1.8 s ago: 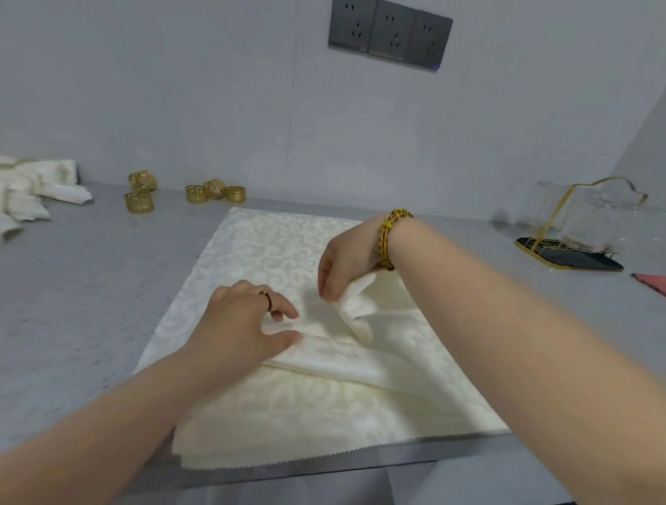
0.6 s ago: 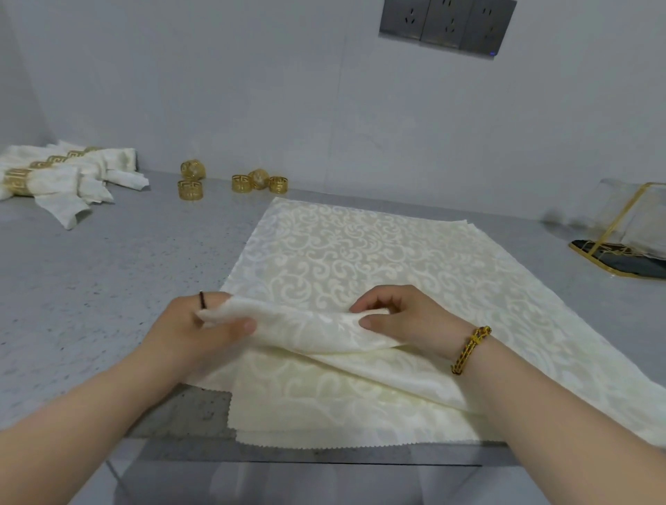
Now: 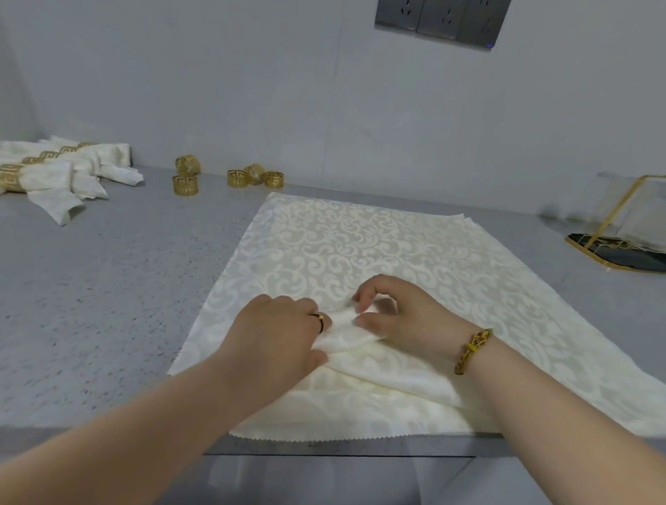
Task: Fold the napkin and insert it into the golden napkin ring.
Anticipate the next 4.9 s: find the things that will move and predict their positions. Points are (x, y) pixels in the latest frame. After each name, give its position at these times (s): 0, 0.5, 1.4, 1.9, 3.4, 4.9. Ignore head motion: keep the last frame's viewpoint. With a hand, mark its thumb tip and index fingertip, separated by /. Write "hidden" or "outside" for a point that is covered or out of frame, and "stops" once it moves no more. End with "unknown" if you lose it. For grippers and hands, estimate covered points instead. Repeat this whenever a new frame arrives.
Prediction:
cream patterned napkin: (343, 338) (347, 333) (343, 340) (336, 338) (340, 328) (305, 274)
left hand: (343, 333)/(347, 295) (326, 342)/(331, 346) (325, 367)/(307, 351) (333, 342)/(326, 342) (354, 334)/(332, 308) (294, 254)/(300, 242)
right hand: (350, 316)/(359, 310) (383, 337)/(387, 342) (351, 338)/(359, 337) (339, 352)/(357, 334) (335, 324)/(344, 324) (322, 234)/(319, 237)

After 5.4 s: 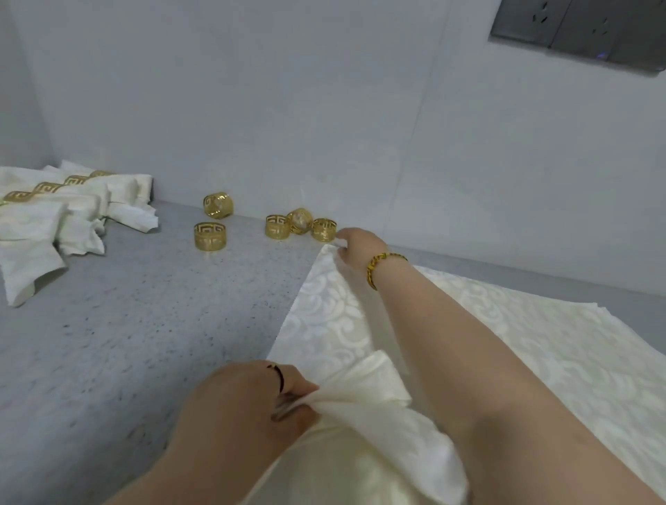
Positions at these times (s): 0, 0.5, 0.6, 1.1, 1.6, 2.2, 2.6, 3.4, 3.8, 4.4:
cream patterned napkin: (343, 406) (316, 390) (322, 390) (351, 419) (371, 488) (379, 488) (382, 499) outside outside outside
golden napkin ring: (324, 229) (322, 232) (331, 228) (527, 414) (566, 459) outside outside outside outside outside
cream patterned napkin: (468, 349) (459, 344) (474, 345) (527, 476) outside stops
left hand: (338, 379)/(338, 378) (308, 356)/(290, 373) (308, 362)/(294, 374) (335, 396)/(337, 413) (349, 465)/(352, 488) (346, 462)/(347, 487) (354, 486)/outside outside outside outside
right hand: (344, 248)/(336, 238) (338, 233)/(328, 233) (344, 228)/(337, 233) (513, 429)/(505, 434) (556, 438)/(572, 469) outside outside outside/(536, 503) (613, 476)/outside (503, 501)/outside

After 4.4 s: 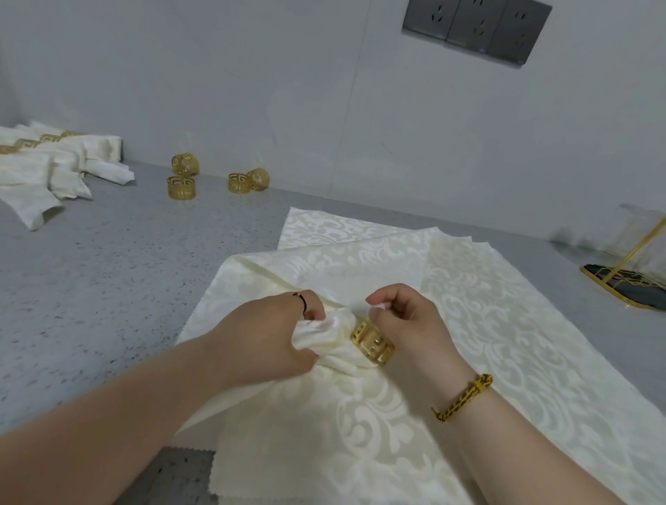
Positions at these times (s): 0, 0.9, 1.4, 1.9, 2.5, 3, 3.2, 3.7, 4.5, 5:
cream patterned napkin: (321, 342) (372, 339) (339, 345) (331, 344) (334, 336) (322, 358) (324, 354) (331, 339) (363, 344) (353, 347)
golden napkin ring: (371, 342) (354, 332) (353, 336) (376, 334) (378, 334) (361, 328) (363, 327) (362, 323) (342, 340) (327, 342)
left hand: (330, 353)/(332, 320) (375, 354)/(372, 306) (371, 347)/(374, 314) (334, 302)/(340, 273) (331, 306)/(337, 280) (347, 333)/(362, 328) (350, 325)/(360, 334) (363, 338)/(363, 315) (371, 369)/(355, 333) (352, 379)/(336, 340)
right hand: (367, 308)/(366, 304) (434, 333)/(440, 325) (343, 338)/(363, 311) (353, 345)/(376, 317) (353, 347)/(380, 315) (344, 351)/(380, 313) (346, 341)/(358, 318) (361, 334)/(345, 324) (373, 326)/(370, 329) (383, 326)/(377, 328)

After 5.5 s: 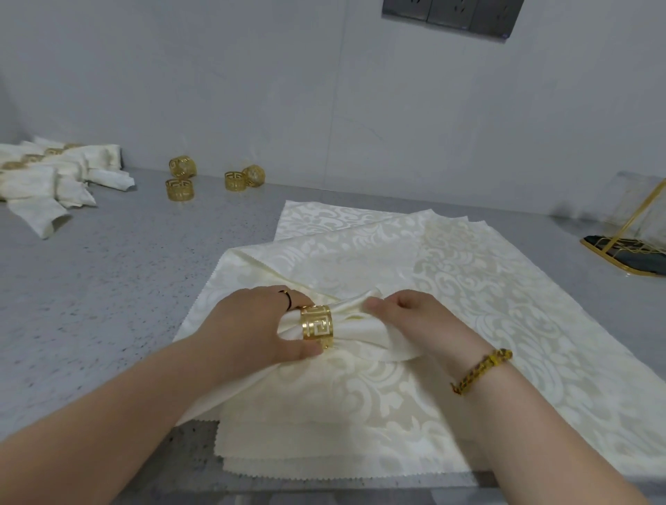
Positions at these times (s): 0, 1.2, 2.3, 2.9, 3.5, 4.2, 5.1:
cream patterned napkin: (333, 328) (294, 335) (291, 352) (278, 337) (186, 282) outside outside
golden napkin ring: (317, 326) (310, 326) (300, 343) (281, 326) (191, 274) outside outside
left hand: (339, 351)/(331, 295) (284, 362)/(286, 289) (247, 325)/(247, 293) (225, 291)/(220, 259) (151, 302)/(166, 286) outside outside
right hand: (362, 296)/(377, 310) (337, 314)/(329, 296) (348, 331)/(346, 308) (337, 313)/(335, 314) (262, 238)/(260, 257) (1, 199)/outside (21, 183)/(47, 175)

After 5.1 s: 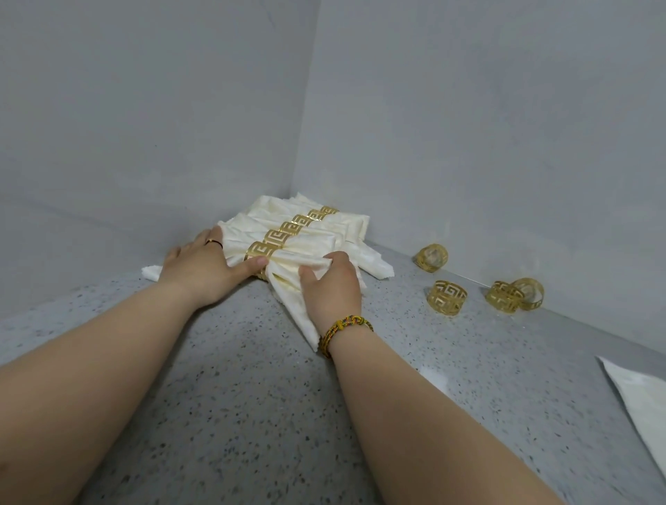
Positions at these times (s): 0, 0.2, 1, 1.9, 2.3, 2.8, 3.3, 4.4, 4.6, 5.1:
cream patterned napkin: (279, 276) (284, 273) (294, 276) stops
golden napkin ring: (257, 266) (259, 265) (277, 279) (277, 279) (277, 279) (277, 279) (277, 279) (277, 279) (277, 279) hidden
left hand: (267, 256)/(219, 221) (263, 242)/(213, 218) unknown
right hand: (306, 259)/(324, 250) (315, 261)/(338, 246) unknown

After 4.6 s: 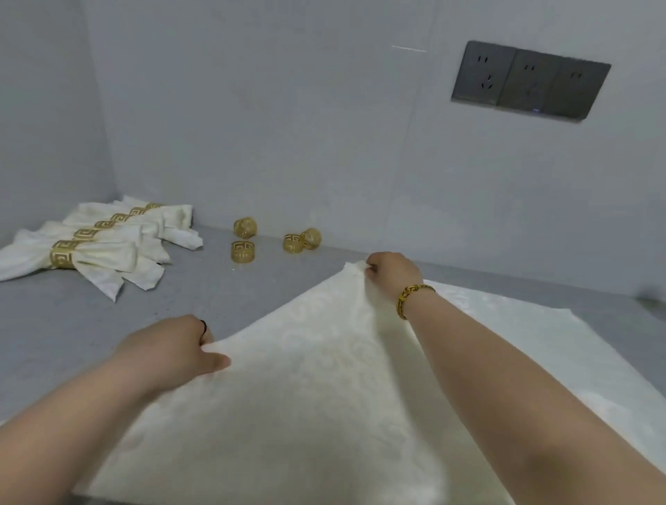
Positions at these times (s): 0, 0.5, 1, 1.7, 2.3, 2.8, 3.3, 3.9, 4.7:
cream patterned napkin: (312, 401) (352, 399) (364, 413) (377, 423) (355, 404) (356, 410) (357, 405) (352, 407) (360, 425)
left hand: (231, 348)/(201, 351) (365, 377)/(349, 325) (348, 390)/(349, 334) (363, 404)/(350, 343) (346, 393)/(356, 339) (351, 395)/(358, 339) (352, 292)/(342, 283) (353, 311)/(351, 303) (356, 323)/(358, 329)
right hand: (377, 266)/(372, 279) (370, 296)/(373, 287) (417, 334)/(440, 342) (569, 420)/(595, 431) (353, 292)/(361, 303) (363, 304)/(357, 309) (364, 298)/(360, 312) (364, 313)/(360, 298) (377, 327)/(372, 334)

